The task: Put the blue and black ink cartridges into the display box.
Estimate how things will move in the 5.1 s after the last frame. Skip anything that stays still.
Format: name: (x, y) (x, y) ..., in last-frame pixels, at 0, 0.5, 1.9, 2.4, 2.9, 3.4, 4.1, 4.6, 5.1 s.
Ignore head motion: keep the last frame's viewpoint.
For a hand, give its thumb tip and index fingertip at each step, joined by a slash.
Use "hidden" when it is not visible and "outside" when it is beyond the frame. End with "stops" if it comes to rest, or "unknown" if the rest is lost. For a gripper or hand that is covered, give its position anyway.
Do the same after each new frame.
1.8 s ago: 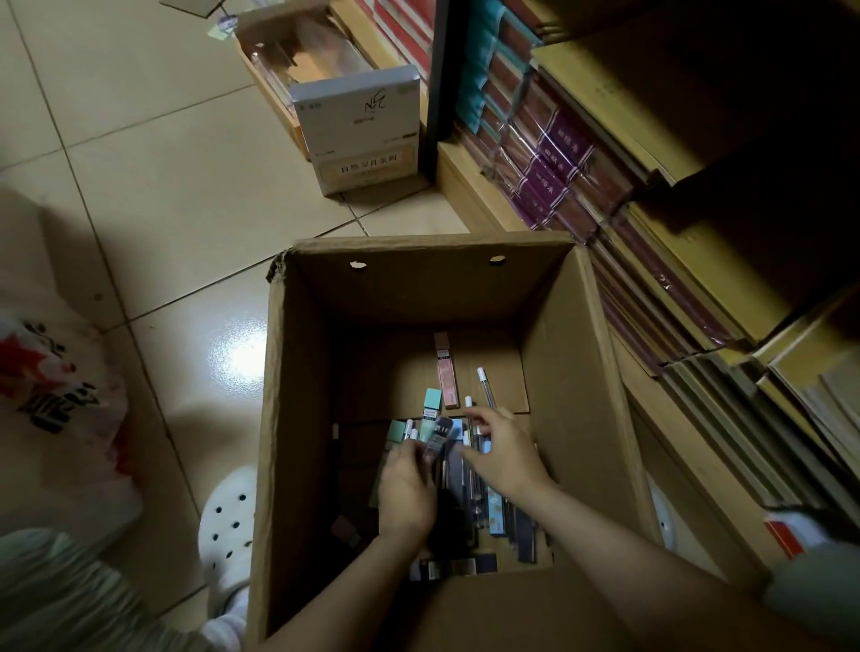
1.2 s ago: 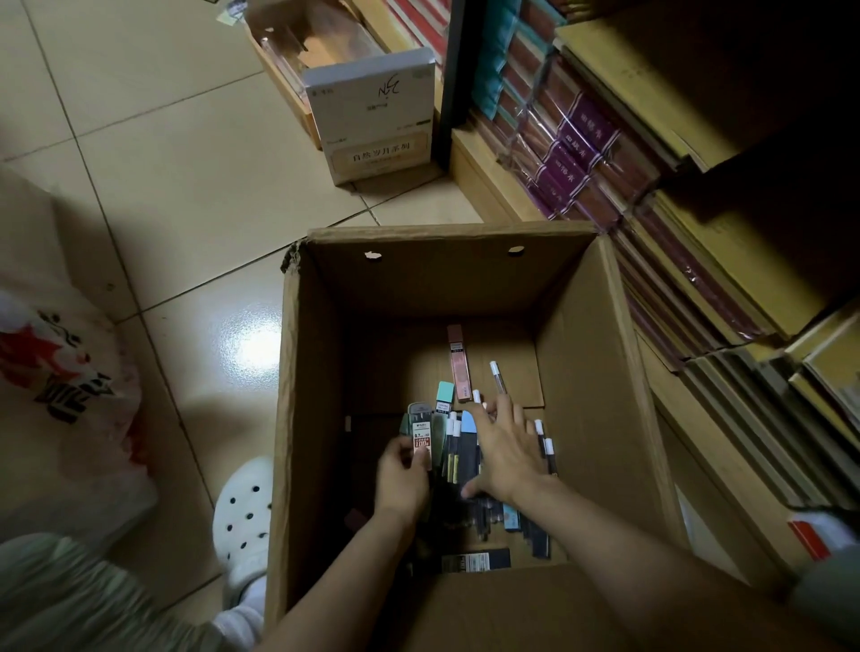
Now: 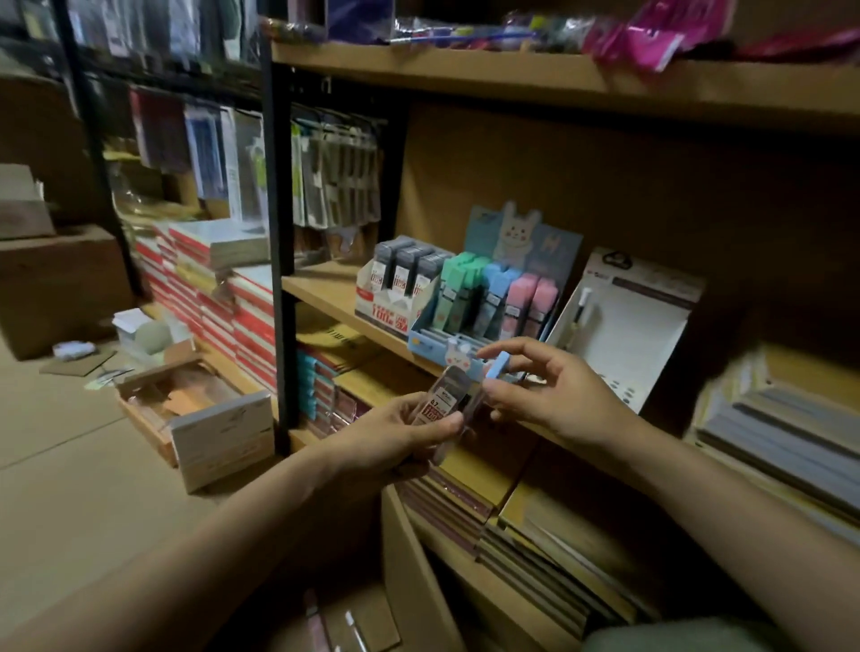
black lead refill case with red and white label: (445, 401) (407, 318) (395, 321) (403, 331) (410, 334) (411, 331) (397, 322) (392, 242) (370, 269)
blue lead refill case: (485, 383) (505, 263) (497, 288) (490, 297) (494, 307) hidden hidden hidden hidden
left hand: (462, 421)/(467, 419) (418, 313)/(431, 325) (405, 312)/(418, 318) (412, 333)/(421, 329) (418, 335)/(430, 338) (419, 334)/(427, 333) (406, 323)/(416, 319) (382, 304)/(367, 270) (395, 326)/(383, 279)
right hand: (484, 386)/(475, 360) (507, 246)/(505, 211) (494, 262)/(495, 249) (487, 279)/(490, 260) (494, 277)/(499, 276) (449, 265)/(449, 260) (404, 287)/(401, 270) (399, 219)/(398, 208) (370, 253)/(374, 238)

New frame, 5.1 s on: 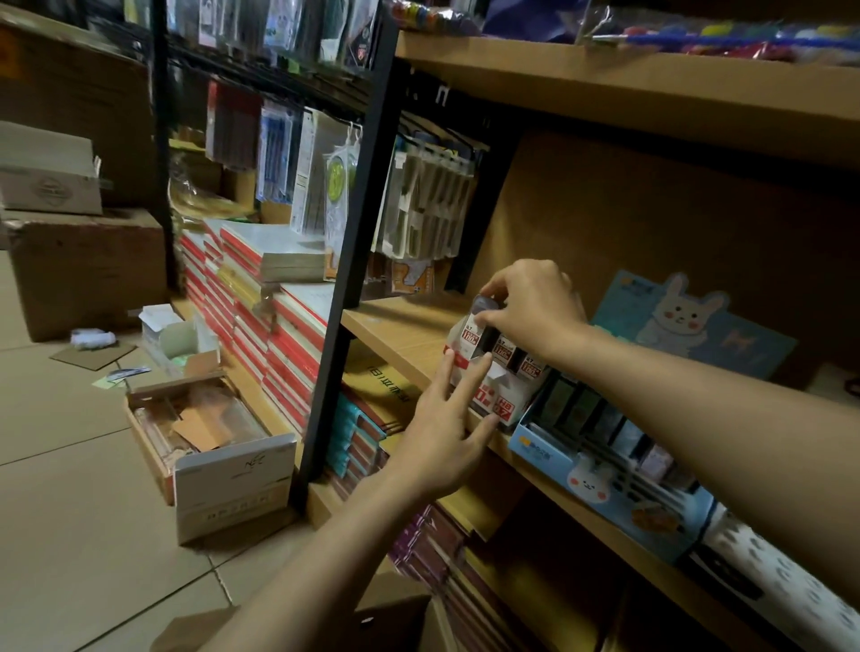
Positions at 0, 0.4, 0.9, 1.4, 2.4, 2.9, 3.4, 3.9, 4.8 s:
left hand: (500, 414)/(491, 346) (469, 474)/(483, 404) outside outside outside outside outside outside outside
right hand: (476, 307)/(481, 288) (521, 377)/(508, 367) outside outside outside outside outside outside outside

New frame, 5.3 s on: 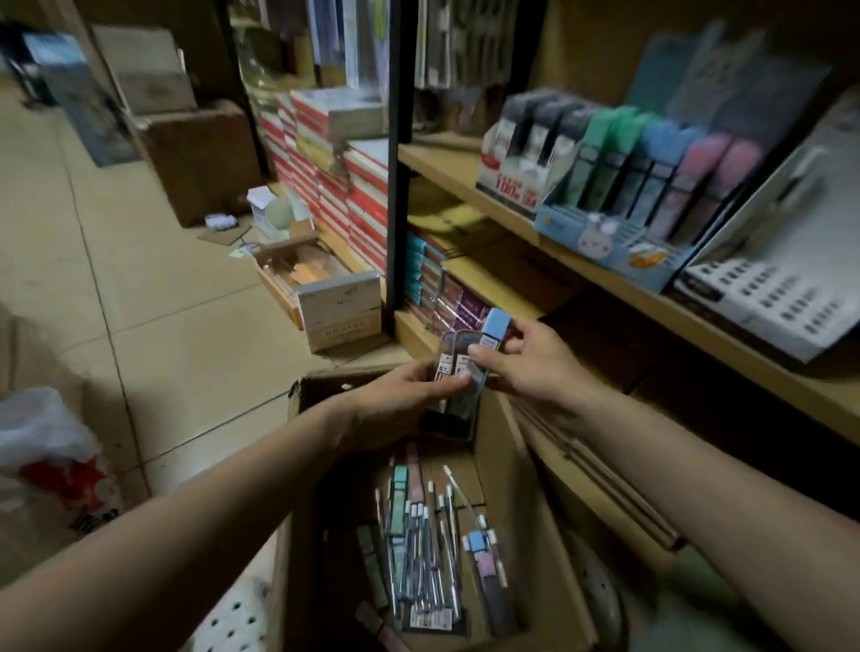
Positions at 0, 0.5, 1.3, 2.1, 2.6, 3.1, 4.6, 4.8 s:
black lead refill case with red and white label: (443, 372) (525, 265) (501, 194) (500, 199) (509, 191) (435, 181) (524, 72) (518, 95)
black lead refill case with red and white label: (464, 378) (566, 251) (528, 185) (526, 189) (535, 185) (527, 64) hidden hidden
blue lead refill case: (488, 344) (608, 237) (666, 154) (647, 174) hidden hidden hidden hidden
left hand: (471, 376)/(477, 362) (568, 263)/(578, 252) (529, 180)/(535, 178) (527, 183)/(531, 180) (532, 181)/(539, 174) (442, 180)/(436, 156) (506, 155)/(461, 141) (541, 145)/(497, 136)
right hand: (469, 350)/(479, 323) (587, 225)/(624, 185) (647, 132)/(666, 80) (628, 163)/(657, 125) (539, 145)/(542, 117) (541, 30)/(550, 5) (523, 40)/(539, 1) (519, 65)/(532, 32)

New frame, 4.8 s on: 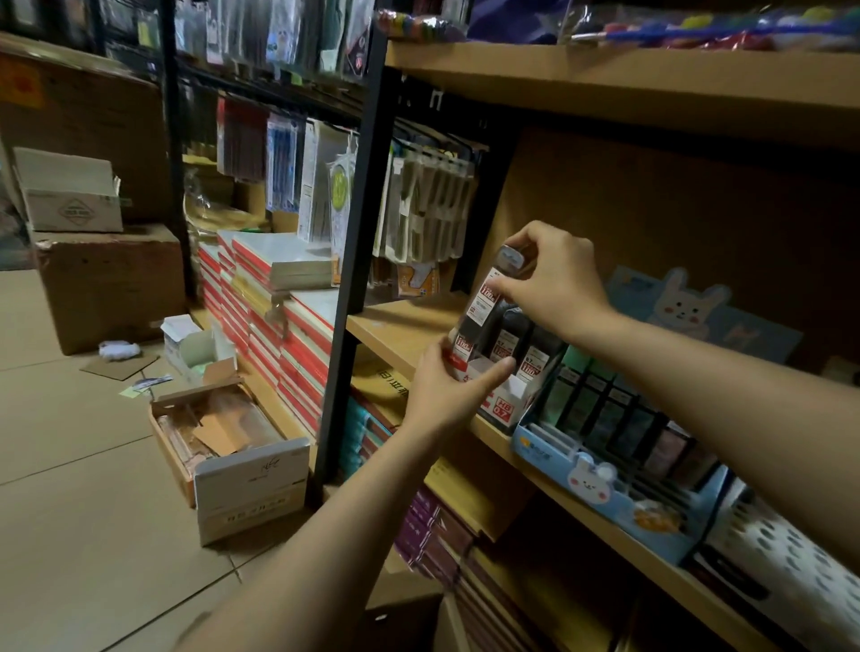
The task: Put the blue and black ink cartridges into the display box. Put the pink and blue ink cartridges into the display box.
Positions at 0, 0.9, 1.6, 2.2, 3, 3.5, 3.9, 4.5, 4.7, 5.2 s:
black lead refill case with red and white label: (485, 300) (463, 339) stops
left hand: (516, 362)/(462, 335) (498, 400)/(456, 342) outside outside outside outside outside outside outside outside
right hand: (490, 279)/(504, 252) (472, 321)/(470, 282) outside outside outside outside outside outside outside outside

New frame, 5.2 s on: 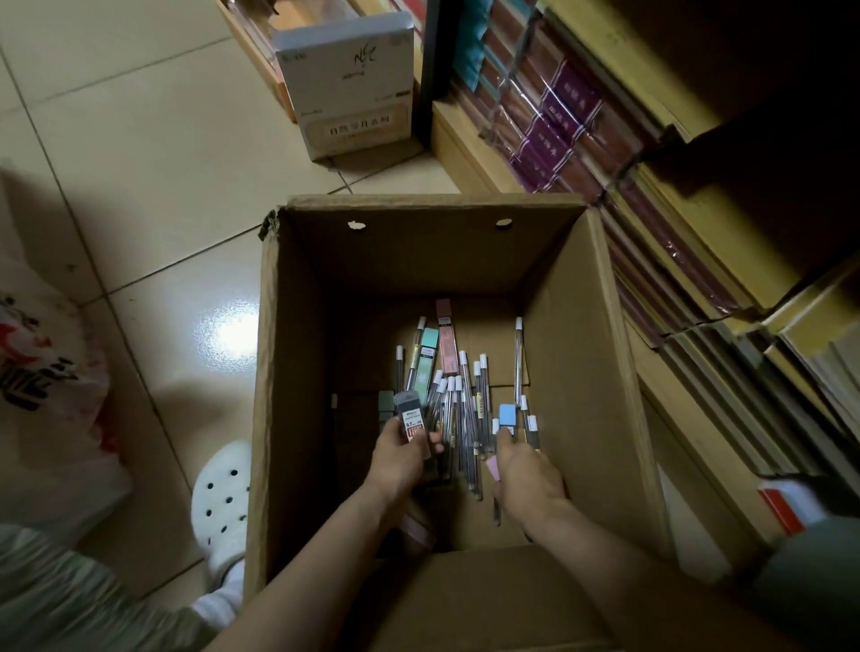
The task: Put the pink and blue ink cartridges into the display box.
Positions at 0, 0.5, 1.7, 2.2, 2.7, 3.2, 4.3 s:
black lead refill case with red and white label: (413, 423) (434, 422) (457, 318) outside hidden hidden hidden
pink lead refill case: (496, 472) (466, 425) (491, 326) outside hidden hidden hidden
blue lead refill case: (508, 422) (508, 422) (531, 362) hidden hidden hidden hidden
left hand: (429, 431)/(428, 420) (466, 435)/(455, 415) (493, 350)/(487, 334) outside unknown
right hand: (502, 467)/(502, 435) (469, 413)/(464, 376) (526, 342)/(547, 285) unknown

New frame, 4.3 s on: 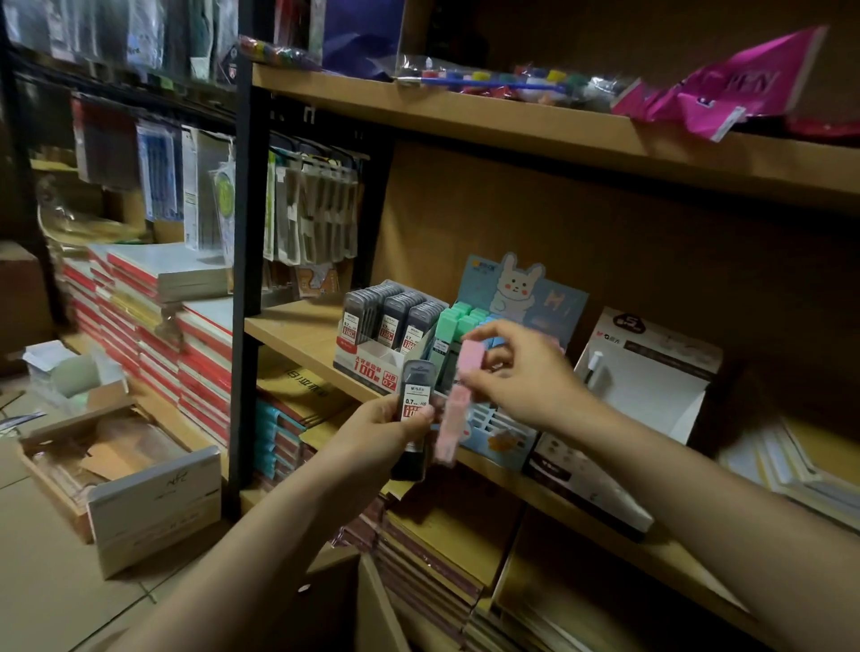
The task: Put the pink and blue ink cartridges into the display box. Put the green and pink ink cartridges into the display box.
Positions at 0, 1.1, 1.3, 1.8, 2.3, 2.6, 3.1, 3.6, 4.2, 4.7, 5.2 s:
black lead refill case with red and white label: (415, 405) (418, 416) (411, 410) (379, 366) (386, 308) (384, 319) (386, 318) (381, 329) hidden hidden hidden
pink lead refill case: (458, 399) (538, 385) (539, 383) (518, 404) (518, 404) (518, 404) (518, 404) hidden hidden hidden hidden
left hand: (431, 411)/(447, 410) (423, 428)/(427, 410) (416, 421)/(415, 399) (376, 370)/(378, 351) (393, 381)/(374, 328) (397, 385)/(385, 335) (395, 389)/(386, 336) (389, 404)/(380, 342) outside outside outside
right hand: (461, 376)/(460, 340) (539, 363)/(547, 349) (538, 357)/(546, 333) (382, 339)/(386, 318) (395, 282)/(401, 270) (386, 301)/(395, 285) (389, 297)/(398, 283) (399, 303)/(400, 272) outside outside outside

